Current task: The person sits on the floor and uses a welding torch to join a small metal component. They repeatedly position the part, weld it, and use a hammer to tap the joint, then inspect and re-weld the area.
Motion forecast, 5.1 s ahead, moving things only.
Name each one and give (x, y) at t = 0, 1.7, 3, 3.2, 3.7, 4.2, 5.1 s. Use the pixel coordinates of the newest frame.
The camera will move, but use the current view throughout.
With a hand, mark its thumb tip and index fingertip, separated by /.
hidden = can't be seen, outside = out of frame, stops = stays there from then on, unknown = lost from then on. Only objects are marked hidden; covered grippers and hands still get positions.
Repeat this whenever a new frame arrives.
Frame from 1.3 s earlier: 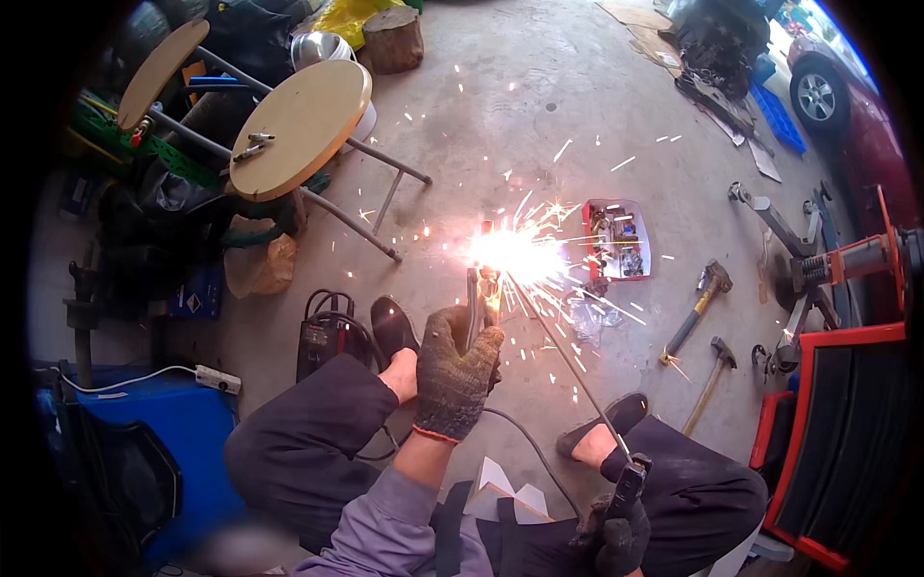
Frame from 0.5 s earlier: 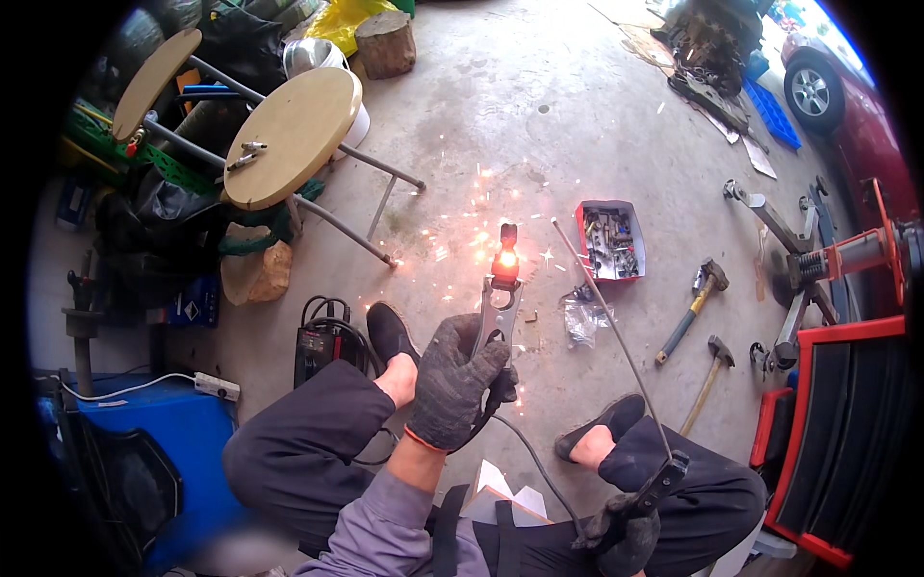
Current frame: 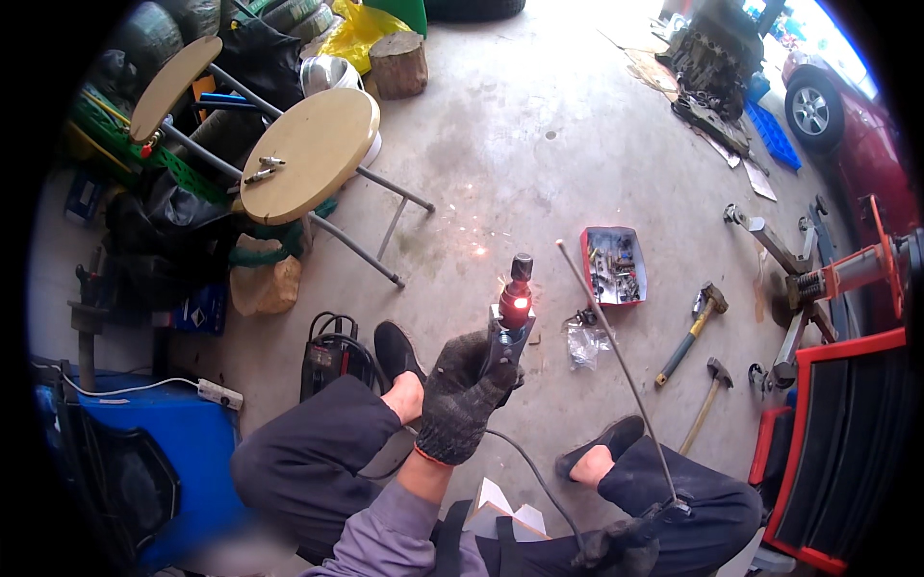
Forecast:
small metal socket joint: (517, 288) (491, 268) (618, 406) (626, 444) (628, 459) (645, 449) (641, 451)
silver welding ground clamp: (504, 346) (487, 325) (569, 436) (573, 460) (577, 463) (593, 459) (594, 465)
black electrode holder with welding rod: (661, 519) hidden hidden (629, 402) stops
left hand: (512, 368)/(503, 345) (486, 357)/(480, 334) (563, 454)/(571, 424) (554, 478)/(568, 448) (569, 486)/(584, 445) stops
right hand: (631, 540)/(611, 527) (626, 509)/(608, 513) (664, 367)/(651, 366) (666, 426)/(660, 393) (661, 475)/(664, 443) (665, 461)/(671, 440) (663, 457)/(663, 439)

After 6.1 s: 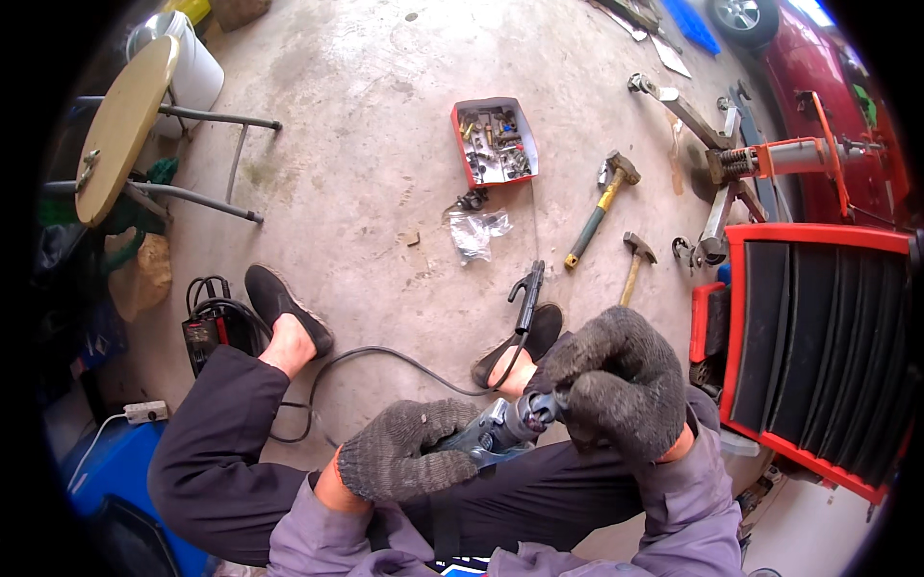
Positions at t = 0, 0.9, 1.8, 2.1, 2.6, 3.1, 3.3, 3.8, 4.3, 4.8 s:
small metal socket joint: (534, 411) (406, 256) (421, 269) (436, 265) (408, 204) (248, 215) (247, 205) (275, 187) (361, 249) (362, 264)
silver welding ground clamp: (484, 436) (396, 313) (412, 313) (423, 311) (408, 276) (276, 308) (272, 295) (289, 270) (366, 277) (372, 286)
wooden-handled hammer: (632, 271) (632, 271) (632, 271) (640, 264) (778, 198) hidden hidden outside (239, 277) (341, 265)
left hand: (473, 467)/(487, 420) (412, 348)/(399, 309) (421, 339)/(411, 317) (443, 337)/(431, 321) (449, 331)/(439, 289) (326, 366)/(335, 326) (315, 350)/(315, 315) (335, 308)/(320, 286) (380, 290)/(369, 291) (381, 297)/(371, 305)
right hand: (565, 395)/(559, 362) (686, 204)/(669, 196) (608, 234)/(606, 241) (611, 305)/(626, 302) (688, 296)/(691, 290) (512, 432)/(507, 405) (520, 394)/(519, 379) (532, 400)/(516, 367) (456, 294)/(461, 305) (404, 326)/(416, 338)

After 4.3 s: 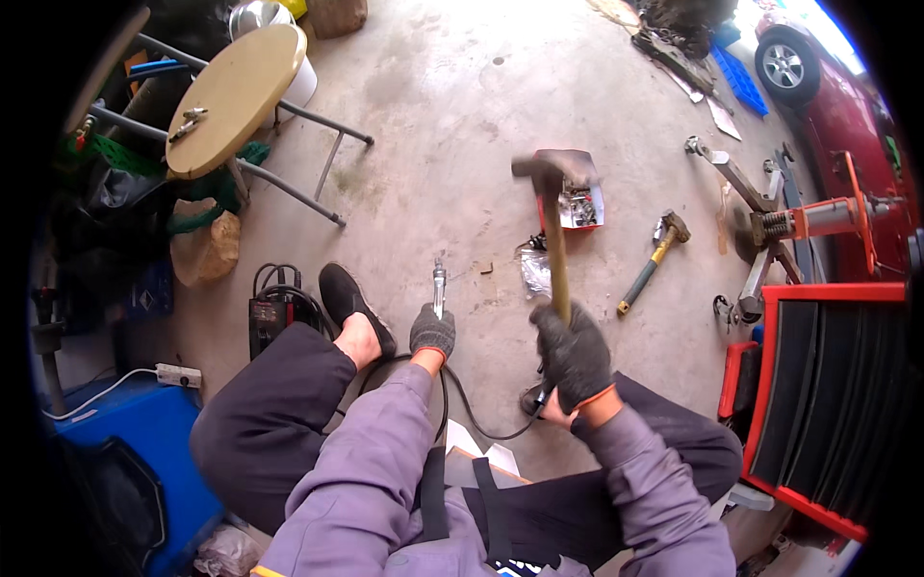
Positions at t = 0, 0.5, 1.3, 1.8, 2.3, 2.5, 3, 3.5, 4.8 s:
small metal socket joint: (439, 270) (436, 288) (437, 288) (440, 288) (441, 291) (438, 284) (477, 250) (569, 354) (575, 362)
silver welding ground clamp: (439, 296) (439, 305) (439, 309) (440, 307) (441, 311) (437, 304) (463, 277) (526, 382) (522, 389)
wooden-handled hammer: (554, 231) (465, 307) (473, 292) (473, 299) (483, 307) (485, 297) (477, 369) stops
left hand: (451, 310)/(439, 310) (448, 318)/(436, 323) (454, 320)/(448, 330) (456, 323)/(450, 334) (458, 322)/(446, 334) (451, 319)/(440, 325) (465, 301)/(451, 300) (511, 402)/(497, 363) (507, 411)/(507, 365)
right hand: (540, 315)/(540, 327) (471, 345)/(479, 359) (478, 334)/(482, 345) (473, 339)/(482, 346) (486, 344)/(499, 351) (483, 338)/(493, 353) (493, 346)/(496, 348) (602, 320)/(596, 323) (601, 375)/(590, 334)

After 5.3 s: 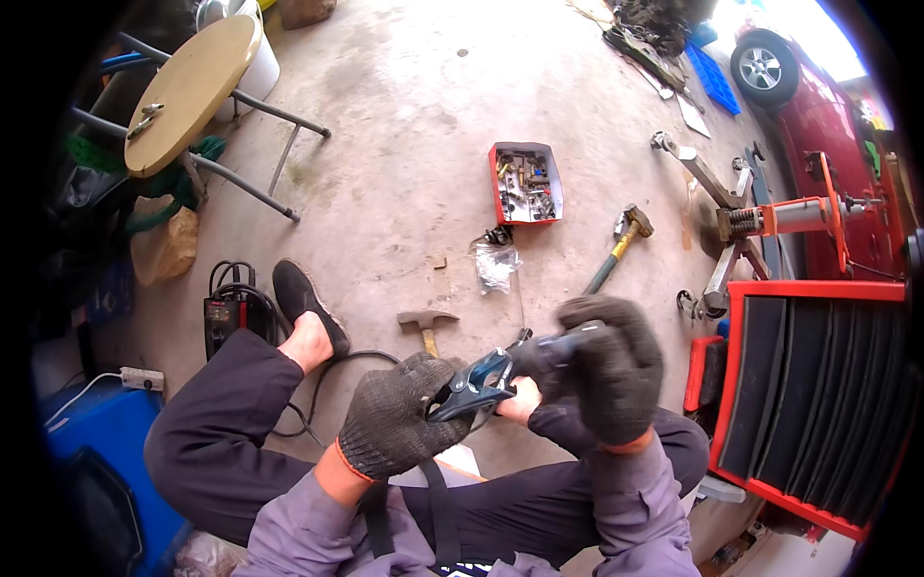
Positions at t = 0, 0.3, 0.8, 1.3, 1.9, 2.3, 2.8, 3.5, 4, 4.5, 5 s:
small metal socket joint: (549, 351) (566, 296) (448, 321) (424, 290) (431, 273) (432, 270) (432, 270) (411, 254) (428, 262) (429, 260) (437, 265)
silver welding ground clamp: (474, 387) (428, 332) (352, 276) stops
wooden-handled hammer: (429, 335) (429, 335) (429, 335) (429, 335) (429, 335) (429, 335) (429, 335) (429, 335) (415, 282) (400, 188) (400, 207)
small sledgehammer with yellow-green handle: (616, 251) (616, 251) (616, 251) (616, 251) (616, 251) (616, 251) (613, 261) (609, 259) (604, 266) stops
left hand: (463, 414)/(458, 378) (428, 351)/(413, 318) (388, 296)/(375, 288) (431, 297)/(425, 283) (412, 280)/(412, 278) (387, 298)/(388, 293) (429, 295)/(417, 297) (396, 257)/(389, 264) (416, 269)/(408, 262) (417, 263)/(410, 264) (422, 264)/(416, 265)
right hand: (601, 341)/(589, 312) (610, 277)/(585, 269) (460, 306)/(453, 313) (452, 327)/(447, 333) (453, 273)/(446, 271) (521, 286)/(518, 292) (595, 288)/(610, 291) (587, 294)/(594, 297) (428, 363)/(440, 362) (443, 292)/(455, 289) (457, 290)/(468, 288)

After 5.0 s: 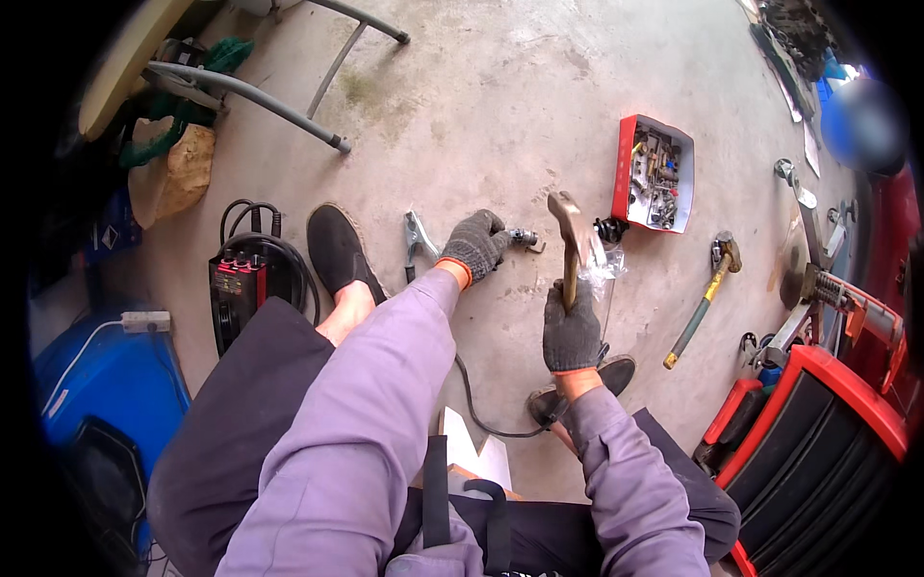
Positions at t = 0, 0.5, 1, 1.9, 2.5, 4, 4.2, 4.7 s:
small metal socket joint: (523, 238) (524, 241) (521, 232) (505, 290) (511, 298) (573, 437) (580, 431) (506, 310)
wooden-handled hammer: (572, 260) (560, 267) (575, 263) (574, 282) (566, 327) (587, 567) (587, 567) (514, 382)
left hand: (505, 233)/(496, 231) (506, 236)/(499, 235) (505, 228)/(500, 232) (494, 227)/(491, 225) (524, 278)/(518, 259) (580, 499)/(592, 498) (586, 480)/(606, 447) (440, 405)/(427, 341)
right hand: (550, 292)/(561, 289) (549, 294)/(558, 297) (557, 289)/(568, 287) (554, 295)/(560, 297) (549, 339)/(550, 341) (600, 463)/(600, 408) (628, 461)/(652, 431) (531, 284)/(511, 314)

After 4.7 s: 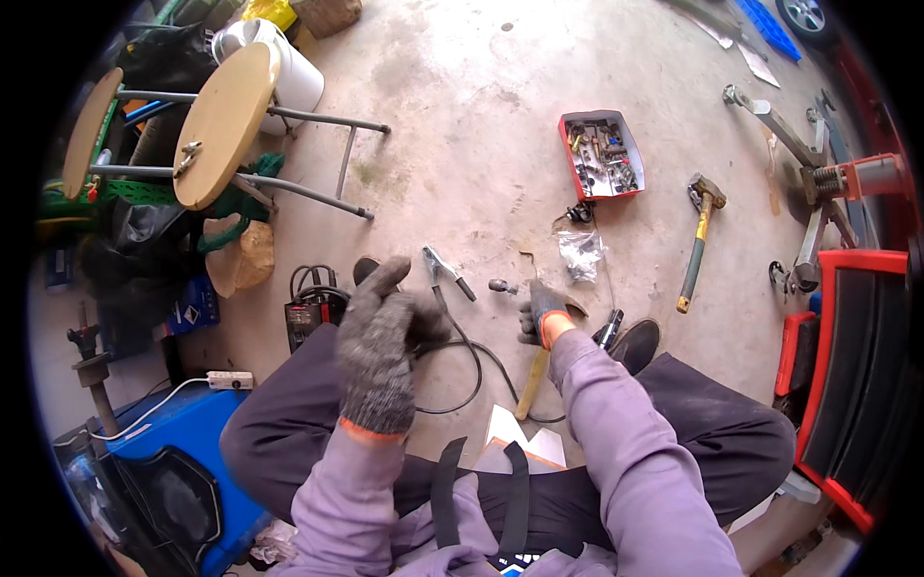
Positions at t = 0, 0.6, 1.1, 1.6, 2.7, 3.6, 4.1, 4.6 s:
small metal socket joint: (502, 287) (502, 287) (502, 287) (502, 287) (503, 300) (506, 300) (514, 297) (515, 305)
wooden-handled hammer: (539, 361) (556, 329) (521, 306) (554, 326) (538, 318) (539, 319) (559, 296) (543, 319)
left hand: (408, 294)/(402, 269) (456, 395)/(464, 363) (486, 415)/(498, 394) (466, 398)/(462, 388) (511, 311)/(500, 308) (514, 307)/(505, 305) (513, 309)/(504, 304) (519, 316)/(510, 305)
right hand: (531, 277)/(522, 305) (542, 336)/(543, 343) (521, 326)/(528, 323) (538, 334)/(542, 338) (537, 338)/(551, 337) (536, 337)/(553, 338) (548, 316)/(564, 318) (543, 336)/(556, 337)

